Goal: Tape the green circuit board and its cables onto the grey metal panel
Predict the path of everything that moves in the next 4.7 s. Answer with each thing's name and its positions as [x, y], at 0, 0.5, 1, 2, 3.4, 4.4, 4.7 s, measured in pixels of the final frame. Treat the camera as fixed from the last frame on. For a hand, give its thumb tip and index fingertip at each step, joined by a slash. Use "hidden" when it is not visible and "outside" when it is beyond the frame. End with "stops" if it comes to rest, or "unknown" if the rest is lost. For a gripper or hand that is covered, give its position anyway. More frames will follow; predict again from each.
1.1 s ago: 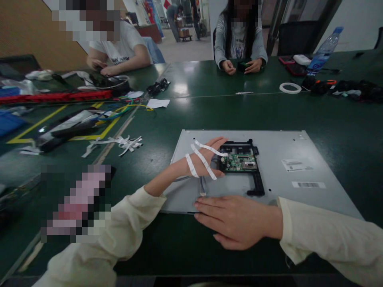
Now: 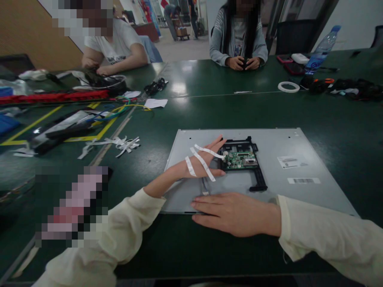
white tape strip: [203, 163] [205, 164] [205, 166] [207, 167] [205, 167] [203, 170] [206, 172]
white tape strip: [190, 167] [192, 167] [193, 169] [196, 173] [195, 177] [195, 186] [195, 184]
left hand: [223, 176]/[227, 140] [226, 176]/[230, 140] [226, 176]/[230, 143] [227, 173]/[228, 145] [227, 169]/[227, 139] [227, 160]/[231, 134] [224, 158]/[229, 133]
right hand: [211, 226]/[196, 220] [211, 225]/[197, 221] [211, 225]/[197, 220] [210, 225]/[197, 219] [209, 235]/[197, 231] [218, 189]/[219, 194] [223, 190]/[223, 195]

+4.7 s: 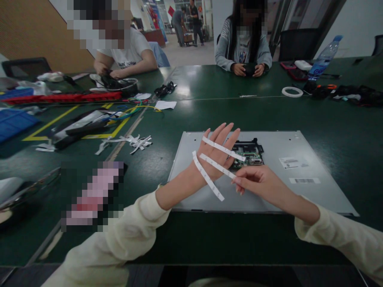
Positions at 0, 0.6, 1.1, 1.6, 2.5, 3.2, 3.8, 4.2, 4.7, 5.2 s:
white tape strip: [218, 166] [229, 158] [253, 137] [256, 144] [256, 146] [256, 146] [254, 144] stops
white tape strip: [224, 148] [220, 146] [228, 135] [234, 141] [237, 142] [237, 143] [246, 143] [261, 149] [272, 172] [270, 173]
white tape strip: [207, 177] [206, 173] [214, 159] [220, 158] [223, 159] [223, 159] [226, 166] [223, 167] [223, 205] [224, 210]
left hand: [233, 154]/[239, 131] [229, 151]/[233, 130] [235, 142]/[240, 128] [242, 145]/[247, 139] [245, 147]/[249, 141] [245, 148]/[250, 142] [251, 146]/[260, 128] [247, 146]/[255, 130] [260, 187]/[270, 174] [259, 192]/[263, 180]
right hand: [234, 182]/[234, 187] [248, 172]/[245, 177] [265, 145]/[262, 150] [263, 147]/[262, 154] [264, 152]/[269, 158] [268, 155]/[275, 162] [266, 150]/[258, 152] [274, 155]/[276, 163] [277, 172]/[282, 179] [272, 172]/[278, 179]

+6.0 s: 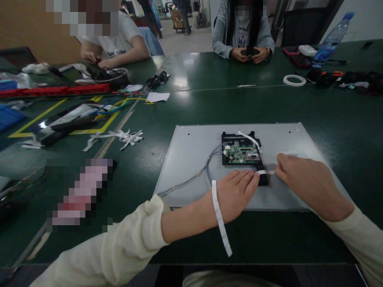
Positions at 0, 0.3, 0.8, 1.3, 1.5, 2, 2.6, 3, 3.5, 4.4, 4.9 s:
white tape strip: [220, 218] [214, 206] [208, 174] [222, 144] [219, 146] [212, 150] [209, 160] [210, 161] [210, 161] [212, 167] [209, 158]
left hand: [252, 191]/[261, 178] [247, 184]/[255, 171] [235, 165]/[238, 163] [214, 124]/[225, 141] [219, 143]/[220, 145] [211, 147]/[210, 150] [208, 150]/[201, 157] [210, 150]/[204, 156] [208, 150]/[203, 149] [209, 152]/[203, 153] [199, 148]/[196, 150]
right hand: [278, 165]/[284, 169] [258, 190]/[250, 185] [233, 204]/[223, 204] [244, 170]/[235, 168] [241, 171]/[230, 168] [230, 180]/[216, 173] [223, 183]/[210, 178] [222, 184]/[210, 178] [216, 197]/[209, 182] [220, 201]/[213, 190] [218, 215]/[201, 192]

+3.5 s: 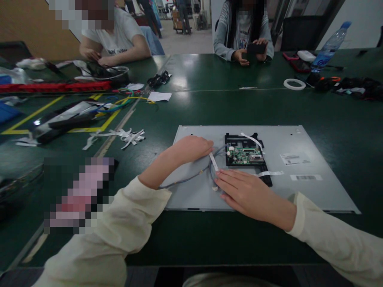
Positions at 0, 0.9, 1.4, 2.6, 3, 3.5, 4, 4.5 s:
grey metal panel: [250, 166] [250, 166] [251, 166] [311, 157] [344, 142] [348, 135] [351, 129] [353, 128]
green circuit board in black bracket with cables: [245, 155] [245, 155] [245, 155] [292, 134] [337, 134] [350, 133] [361, 132] [361, 126]
white tape strip: [253, 140] [253, 140] [253, 140] [300, 125] [350, 125] hidden hidden hidden
white tape strip: [269, 173] [269, 173] [269, 173] [301, 155] [339, 155] hidden hidden hidden
white tape strip: [214, 162] [216, 167] [213, 159] [261, 123] [308, 117] [328, 116] [352, 115] [351, 115]
left hand: [212, 151]/[207, 150] [213, 152]/[207, 154] [204, 148]/[199, 151] [194, 154]/[190, 157] [214, 193]/[202, 199] [225, 189]/[207, 196] stops
right hand: [222, 197]/[214, 182] [226, 201]/[219, 190] [224, 215]/[207, 192] [252, 150]/[248, 139] [285, 130]/[287, 122] unknown

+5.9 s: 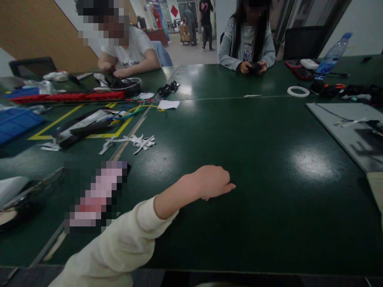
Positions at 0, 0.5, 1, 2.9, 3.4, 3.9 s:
green circuit board in black bracket with cables: hidden hidden [333, 119] [260, 163] stops
white tape strip: hidden hidden [339, 105] [269, 149] stops
white tape strip: hidden hidden [344, 145] [280, 182] stops
white tape strip: [352, 122] [352, 122] hidden hidden hidden [358, 112]
left hand: [238, 187]/[216, 198] [238, 186]/[216, 199] [238, 185]/[215, 198] [236, 164]/[241, 149] unknown

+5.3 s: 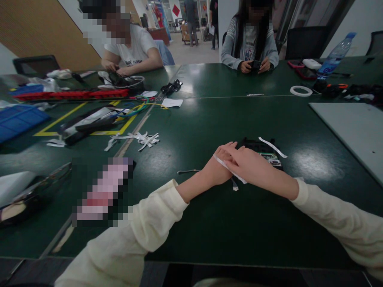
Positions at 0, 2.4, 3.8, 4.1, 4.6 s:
grey metal panel: [361, 136] hidden [270, 168] [262, 171] [261, 171]
green circuit board in black bracket with cables: [266, 158] [263, 159] [251, 133] [256, 149] [254, 159]
white tape strip: [273, 147] [273, 147] [264, 116] [268, 137] [264, 146]
white tape strip: [283, 179] [283, 179] [271, 156] [274, 173] [271, 181]
white tape strip: hidden [228, 156] [202, 134] [215, 147] [219, 156]
left hand: [240, 167]/[244, 150] [254, 172]/[256, 132] [238, 149]/[234, 102] [245, 163]/[244, 122] [244, 174]/[246, 133]

